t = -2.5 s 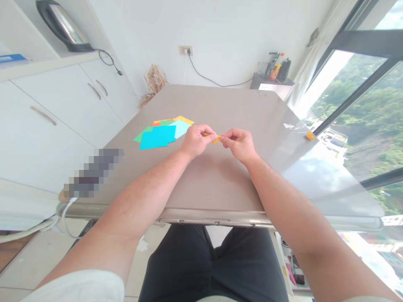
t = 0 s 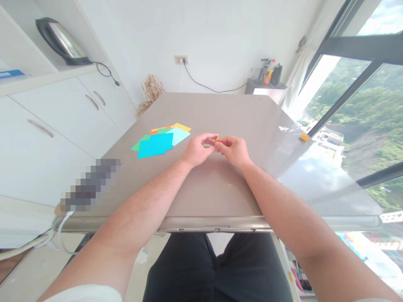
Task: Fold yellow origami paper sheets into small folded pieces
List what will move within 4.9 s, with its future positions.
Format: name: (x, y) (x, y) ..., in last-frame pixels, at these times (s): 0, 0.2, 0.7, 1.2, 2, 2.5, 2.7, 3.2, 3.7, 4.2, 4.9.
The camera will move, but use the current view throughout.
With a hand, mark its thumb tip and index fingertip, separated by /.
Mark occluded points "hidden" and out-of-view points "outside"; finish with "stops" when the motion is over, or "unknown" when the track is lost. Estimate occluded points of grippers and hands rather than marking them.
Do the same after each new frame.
small folded yellow origami paper: (217, 139) (216, 139) (217, 143) (216, 142) (216, 141) (216, 148) (216, 150) stops
left hand: (220, 147)/(218, 137) (221, 148)/(218, 137) (218, 147)/(217, 138) (217, 147)/(216, 138) (212, 136)/(214, 138) (217, 144)/(212, 150) (215, 146)/(212, 150) (216, 151)/(216, 154) stops
right hand: (216, 145)/(215, 146) (216, 145)/(215, 145) (219, 146)/(216, 143) (220, 145)/(222, 144) (217, 145)/(218, 147) (217, 150)/(223, 152) (218, 152)/(221, 153) (221, 152)/(225, 153) stops

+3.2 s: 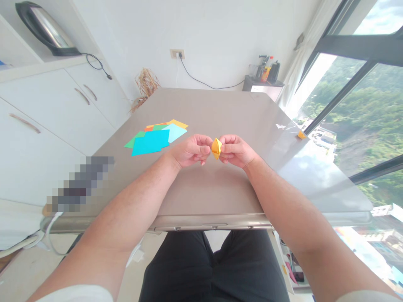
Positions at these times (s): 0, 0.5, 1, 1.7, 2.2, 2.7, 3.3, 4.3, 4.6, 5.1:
small folded yellow origami paper: (216, 148) (214, 150) (212, 150) (214, 150) (208, 131) (211, 132) (212, 134) (213, 135) (213, 135) (210, 142)
left hand: (214, 149)/(213, 152) (214, 149)/(213, 153) (213, 148)/(212, 151) (212, 147)/(211, 152) (209, 131)/(204, 135) (215, 133)/(211, 138) (215, 135)/(211, 139) (213, 137)/(211, 142) (212, 135)/(211, 140) (212, 139)/(210, 143)
right hand: (219, 149)/(223, 151) (218, 152)/(221, 153) (217, 150)/(219, 154) (217, 150)/(222, 153) (218, 137)/(221, 136) (216, 139)/(216, 137) (215, 140)/(217, 140) (223, 137)/(221, 140) (222, 139)/(221, 141) (214, 141)/(216, 142)

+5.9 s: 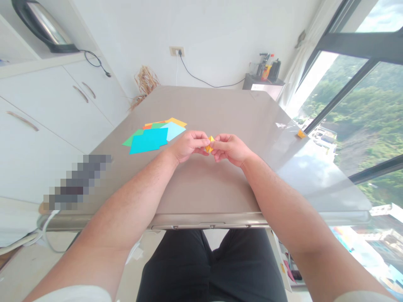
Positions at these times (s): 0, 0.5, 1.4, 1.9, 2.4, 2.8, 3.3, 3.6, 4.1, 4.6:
left hand: (213, 143)/(208, 146) (214, 138)/(210, 139) (215, 140)/(209, 133) (216, 141)/(212, 135) (216, 143)/(215, 134) (214, 142)/(212, 133) (215, 141)/(212, 135) stops
right hand: (208, 144)/(215, 148) (210, 140)/(213, 144) (210, 138)/(216, 139) (213, 139)/(215, 137) (213, 138)/(215, 138) (213, 137)/(215, 138) (214, 137)/(216, 140) stops

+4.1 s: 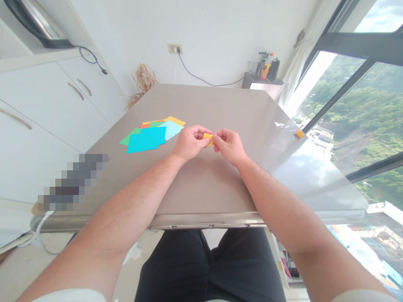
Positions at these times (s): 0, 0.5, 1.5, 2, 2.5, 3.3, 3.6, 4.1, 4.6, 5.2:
small folded yellow origami paper: (209, 138) (210, 138) (210, 137) (209, 140) (211, 135) (209, 132) stops
left hand: (211, 141)/(211, 135) (214, 140)/(211, 137) (215, 138)/(212, 133) (211, 134)/(207, 138) (215, 138)/(211, 140) (209, 130)/(208, 130) (210, 130)/(207, 131) (212, 131)/(210, 128) (207, 131)/(209, 127) (211, 133)/(211, 131)

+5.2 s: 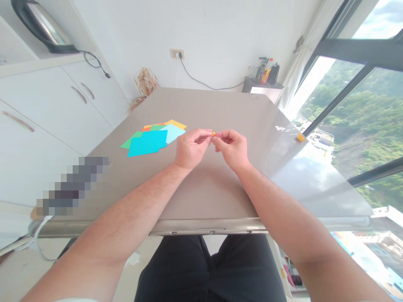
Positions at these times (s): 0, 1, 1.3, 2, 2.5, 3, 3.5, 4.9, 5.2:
small folded yellow origami paper: (213, 134) (212, 137) (211, 135) (211, 137) (211, 138) (210, 139) (211, 139) (215, 146) (213, 142)
left hand: (212, 137)/(213, 135) (212, 135)/(208, 135) (209, 133)/(203, 130) (210, 133)/(208, 130) (210, 133)/(208, 132) (210, 133)/(207, 133) (211, 135)/(207, 134) (214, 150)/(213, 141) (214, 145)/(210, 139)
right hand: (213, 138)/(215, 140) (218, 135)/(219, 133) (208, 141)/(212, 142) (210, 144)/(215, 149) (210, 144)/(215, 149) (209, 145)/(215, 150) (208, 145)/(214, 150) (214, 143)/(217, 146) (215, 139)/(218, 145)

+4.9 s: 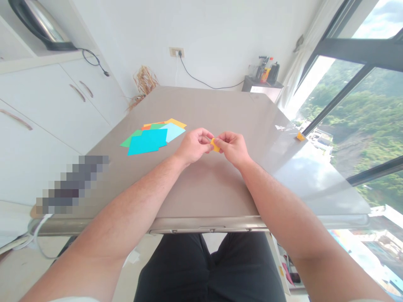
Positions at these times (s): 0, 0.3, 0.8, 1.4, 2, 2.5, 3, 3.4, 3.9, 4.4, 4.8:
small folded yellow origami paper: (215, 145) (213, 141) (211, 139) stops
left hand: (214, 148)/(212, 140) (213, 144)/(210, 138) (214, 142)/(210, 139) (217, 141)/(210, 136) (213, 141)/(209, 137) (213, 138)/(208, 138) (213, 140)/(207, 132) (212, 139)/(206, 132) (213, 137)/(209, 140) stops

